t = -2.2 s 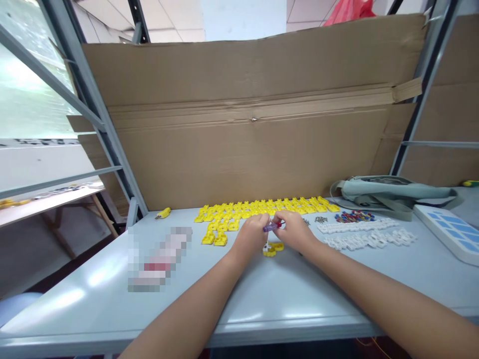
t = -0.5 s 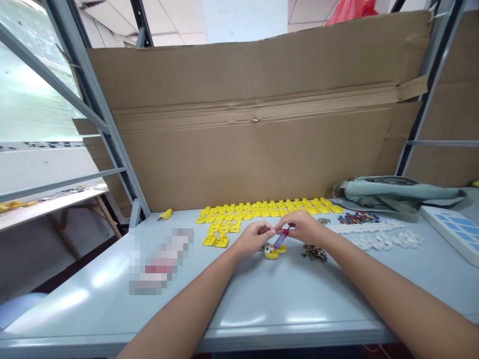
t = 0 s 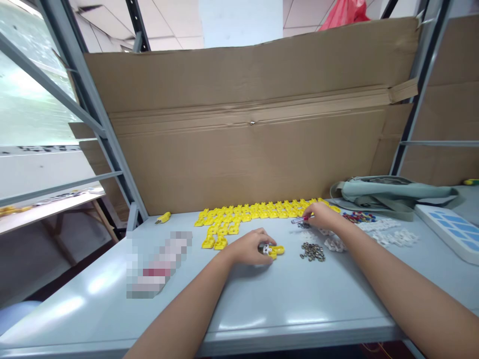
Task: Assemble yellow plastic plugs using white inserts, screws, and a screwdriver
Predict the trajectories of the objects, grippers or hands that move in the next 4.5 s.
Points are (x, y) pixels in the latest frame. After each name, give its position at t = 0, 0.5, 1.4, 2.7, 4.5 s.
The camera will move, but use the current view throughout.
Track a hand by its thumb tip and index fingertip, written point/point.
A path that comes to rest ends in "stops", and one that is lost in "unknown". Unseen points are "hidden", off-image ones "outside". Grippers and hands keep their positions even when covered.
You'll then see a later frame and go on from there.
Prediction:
purple-handled screwdriver: (301, 220) (291, 229) (282, 230) (280, 230) hidden
yellow plug half shell: (274, 251) (273, 249) (264, 236) (266, 239) (248, 241)
white plug insert: (266, 248) (266, 247) (272, 229) (271, 230) (245, 236)
left hand: (271, 261)/(278, 248) (271, 259)/(276, 250) (272, 223)/(266, 229) (272, 229)/(267, 235) (251, 250)/(257, 247)
right hand: (308, 221)/(304, 222) (293, 233)/(291, 234) (270, 235)/(278, 236) (277, 236)/(283, 235) unknown

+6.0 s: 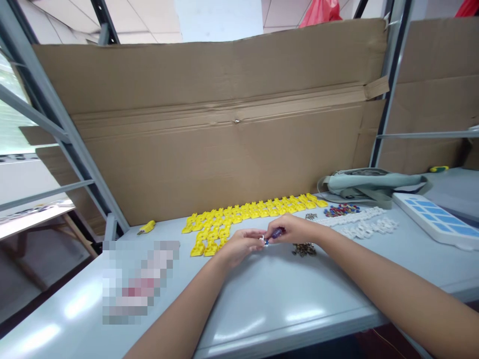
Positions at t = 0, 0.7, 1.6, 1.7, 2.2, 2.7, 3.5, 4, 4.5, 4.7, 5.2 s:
purple-handled screwdriver: (275, 233) (272, 240) (276, 229) (274, 230) (279, 235) (276, 239) (306, 224) (335, 192) (356, 196) (312, 195) (265, 244)
white plug insert: (265, 241) (263, 246) (262, 239) (263, 239) (267, 243) (266, 247) (265, 251) (264, 251) (264, 249) (264, 247) (261, 246)
left hand: (268, 247)/(269, 237) (268, 252)/(272, 245) (267, 248)/(265, 237) (268, 248)/(265, 237) (270, 252)/(271, 244) (271, 252)/(269, 245) (265, 246)/(268, 247) (267, 244)/(268, 247) (263, 260)/(270, 246) (263, 257)/(267, 248) (262, 253)/(262, 247)
right hand: (273, 244)/(267, 242) (274, 246)/(266, 252) (267, 241)/(268, 239) (268, 241)/(272, 242) (275, 247)/(280, 248) (280, 243)/(277, 251) (308, 236)/(315, 234) (328, 200)/(335, 201) (345, 197)/(353, 199) (302, 203)/(304, 200) (271, 250)/(266, 251)

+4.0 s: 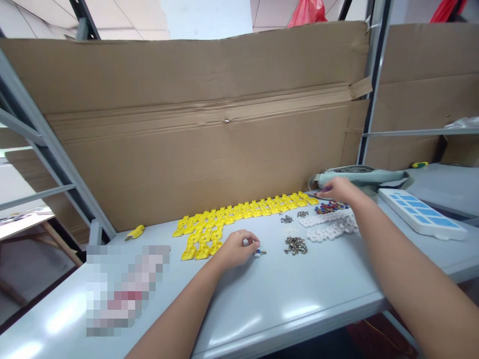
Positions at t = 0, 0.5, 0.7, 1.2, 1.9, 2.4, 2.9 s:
purple-handled screwdriver: (325, 189) (345, 193) (302, 193) (257, 244) (266, 239) (292, 224) (302, 207)
left hand: (259, 244)/(260, 248) (255, 260)/(263, 246) (255, 257)/(260, 248) (255, 254)/(254, 248) (261, 257)/(261, 249) stops
right hand: (319, 197)/(325, 198) (334, 194)/(342, 196) (293, 202)/(295, 199) (263, 250)/(258, 251) (268, 244)/(260, 248) (294, 233)/(290, 236) (305, 210)/(305, 208)

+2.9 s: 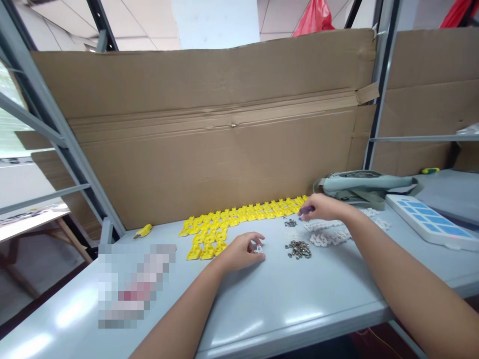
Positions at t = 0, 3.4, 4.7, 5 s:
purple-handled screwdriver: (306, 210) (315, 184) (263, 229) (263, 229)
assembled yellow plug: (144, 230) (175, 195) (264, 255) (265, 255)
left hand: (263, 257)/(265, 243) (177, 196)/(169, 195) (270, 269)/(264, 258) (270, 270)/(265, 256)
right hand: (310, 214)/(310, 212) (316, 185)/(308, 180) (255, 215)/(271, 216) (261, 217)/(268, 215)

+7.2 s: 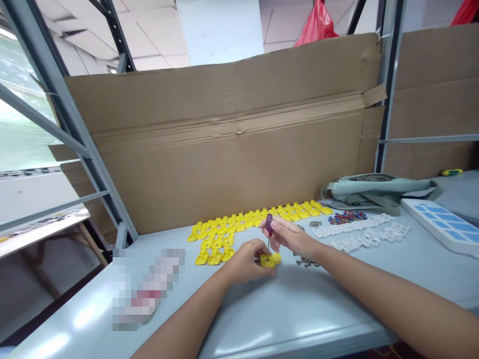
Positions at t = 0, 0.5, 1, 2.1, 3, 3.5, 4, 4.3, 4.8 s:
right hand: (270, 225)/(264, 230) (270, 228)/(265, 235) (268, 235)/(275, 234) (266, 239)/(268, 240) (270, 228)/(263, 240) (269, 231)/(264, 241) (265, 244)/(270, 247) (265, 247)/(272, 252) (264, 251)/(269, 246)

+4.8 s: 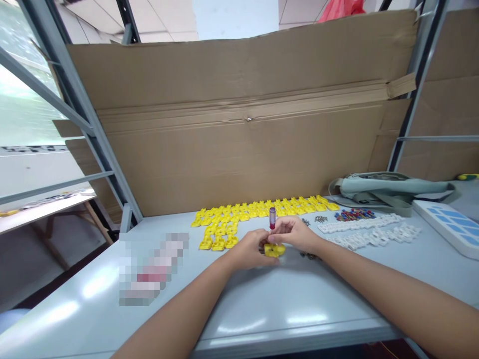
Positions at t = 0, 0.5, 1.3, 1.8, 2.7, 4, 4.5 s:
purple-handled screwdriver: (272, 222) (271, 219) (271, 220) (267, 222) (263, 224) (249, 231) (252, 231)
assembled yellow plug: (274, 250) (274, 251) (273, 255) (265, 257) (269, 259) stops
left hand: (278, 263)/(274, 249) (279, 263)/(278, 245) (271, 230)/(269, 202) (268, 223)/(268, 211) (266, 226)/(268, 213) (252, 214)/(245, 227) (256, 214)/(260, 206)
right hand: (270, 241)/(274, 237) (271, 238)/(271, 242) (267, 240)/(278, 239) (272, 265)/(260, 247) (269, 271)/(267, 256) stops

